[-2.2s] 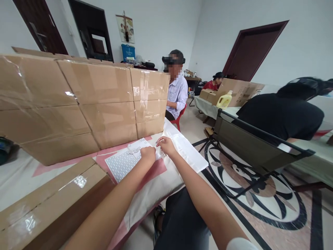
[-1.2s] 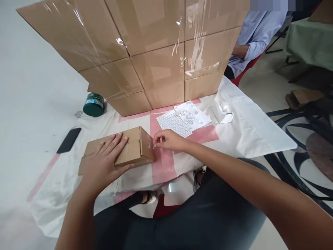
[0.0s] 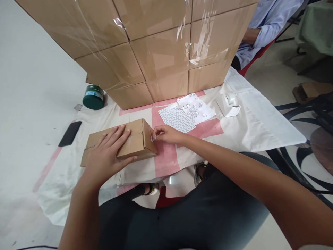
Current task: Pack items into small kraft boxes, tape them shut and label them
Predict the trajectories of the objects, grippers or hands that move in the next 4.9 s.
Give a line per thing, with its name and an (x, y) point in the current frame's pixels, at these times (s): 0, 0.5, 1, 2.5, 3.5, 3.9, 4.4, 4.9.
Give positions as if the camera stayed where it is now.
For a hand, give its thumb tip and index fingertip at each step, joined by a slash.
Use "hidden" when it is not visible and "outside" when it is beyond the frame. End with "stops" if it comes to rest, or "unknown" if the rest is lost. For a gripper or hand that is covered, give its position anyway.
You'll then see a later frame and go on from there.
right hand: (155, 140)/(154, 139) (152, 140)/(154, 135) (155, 137)/(152, 131) (154, 143)/(154, 141) (155, 139)/(153, 139) (156, 140)/(154, 140) (152, 139)/(152, 131) (153, 139)/(148, 130)

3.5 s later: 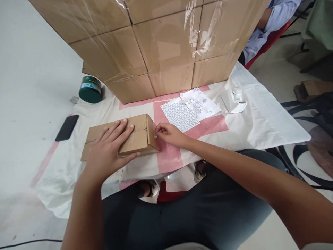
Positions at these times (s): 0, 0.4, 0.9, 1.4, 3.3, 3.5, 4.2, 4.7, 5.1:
small kraft box: (122, 138) (122, 138) (123, 138) (122, 138) (248, 63) (250, 61) stops
small kraft box: hidden hidden hidden hidden (76, 57) (76, 57) (62, 75) (51, 90) (85, 139)
green can: (91, 90) (91, 90) (91, 90) (91, 90) (91, 90) (91, 90) (82, 86) (25, 141) outside
small white label sticker: (156, 135) (156, 136) (156, 135) (156, 135) hidden (249, 67) stops
left hand: (138, 151)/(133, 126) (138, 151)/(133, 126) (139, 152)/(134, 125) (138, 151)/(133, 125) (116, 158)/(118, 149) (103, 145)/(105, 137) (84, 90)/(80, 91) (9, 152)/(24, 152) outside
right hand: (159, 135)/(157, 135) (160, 136)/(157, 136) (155, 136)/(155, 127) (156, 135)/(151, 126) (240, 62)/(268, 39) (239, 45)/(273, 4) unknown

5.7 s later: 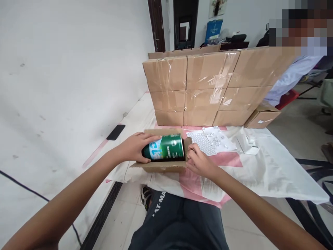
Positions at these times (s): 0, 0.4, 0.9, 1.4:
small kraft box: (163, 156) (166, 152) (166, 150) (164, 145)
left hand: (150, 159)/(161, 137) (147, 160)/(161, 146) (148, 159)/(158, 142) (133, 150)/(151, 143)
right hand: (189, 160)/(189, 160) (184, 159)/(190, 159) (186, 158)/(191, 159) (182, 159)/(184, 147)

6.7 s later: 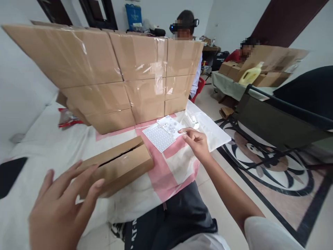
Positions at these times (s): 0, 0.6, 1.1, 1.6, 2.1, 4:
small kraft box: (116, 167) (116, 167) (116, 168) (116, 165) (116, 166) (118, 161)
piece of clear tape: (182, 133) (161, 166) (36, 209) (83, 177) (86, 173) (95, 167)
left hand: (102, 180)/(101, 168) (163, 167)/(165, 168) (54, 194)/(70, 192) (87, 174)/(86, 173) (94, 169)/(92, 167) (177, 167)/(172, 168)
right hand: (184, 135)/(195, 144) (161, 183)/(175, 190) (137, 169)/(139, 164) (116, 167)/(113, 153) (116, 166)/(114, 151) (182, 128)/(180, 130)

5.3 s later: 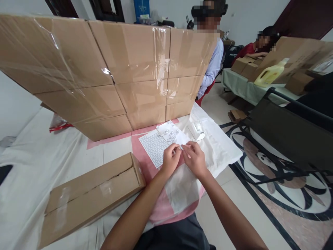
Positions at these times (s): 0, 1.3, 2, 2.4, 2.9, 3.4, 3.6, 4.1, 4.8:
small kraft box: (91, 199) (91, 199) (91, 199) (91, 199) (91, 199) (91, 199) (91, 199) (91, 199) (111, 181)
small white label sticker: (181, 147) (182, 148) (181, 146) (183, 150) (181, 154) (184, 150) (170, 156) (144, 163) (143, 168)
left hand: (180, 147)/(181, 151) (181, 146)/(179, 151) (178, 147)/(178, 151) (180, 149)/(180, 153) (177, 154)/(176, 158) (175, 175)/(176, 163) (154, 207)/(159, 196) (55, 223)/(48, 216) (61, 205)/(63, 191)
right hand: (185, 150)/(181, 145) (184, 149)/(182, 151) (185, 147)/(183, 145) (186, 151)/(182, 150) (180, 161)/(177, 156) (184, 150)/(182, 155) (170, 155)/(169, 159) (145, 161)/(148, 169) (142, 170)/(142, 172)

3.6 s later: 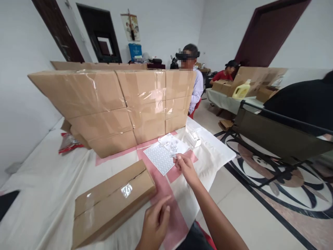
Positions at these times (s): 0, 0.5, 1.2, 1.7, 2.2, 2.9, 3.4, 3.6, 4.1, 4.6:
small kraft box: (113, 201) (113, 201) (121, 191) (123, 188) (121, 188) (120, 192) (118, 191) stops
small white label sticker: (175, 158) (154, 168) (153, 174) (150, 174) hidden hidden hidden hidden hidden hidden
left hand: (167, 206)/(170, 197) (85, 224)/(79, 217) (88, 208)/(88, 197) (93, 206)/(91, 196) (89, 211)/(88, 198) (92, 210)/(90, 198) unknown
right hand: (176, 156)/(175, 161) (155, 165)/(158, 173) (152, 175)/(152, 178) (150, 173)/(151, 167) (155, 178)/(149, 176) (184, 159)/(188, 161) (182, 164)/(183, 166) (180, 184)/(178, 181) (182, 190)/(182, 186) (191, 157)/(190, 159)

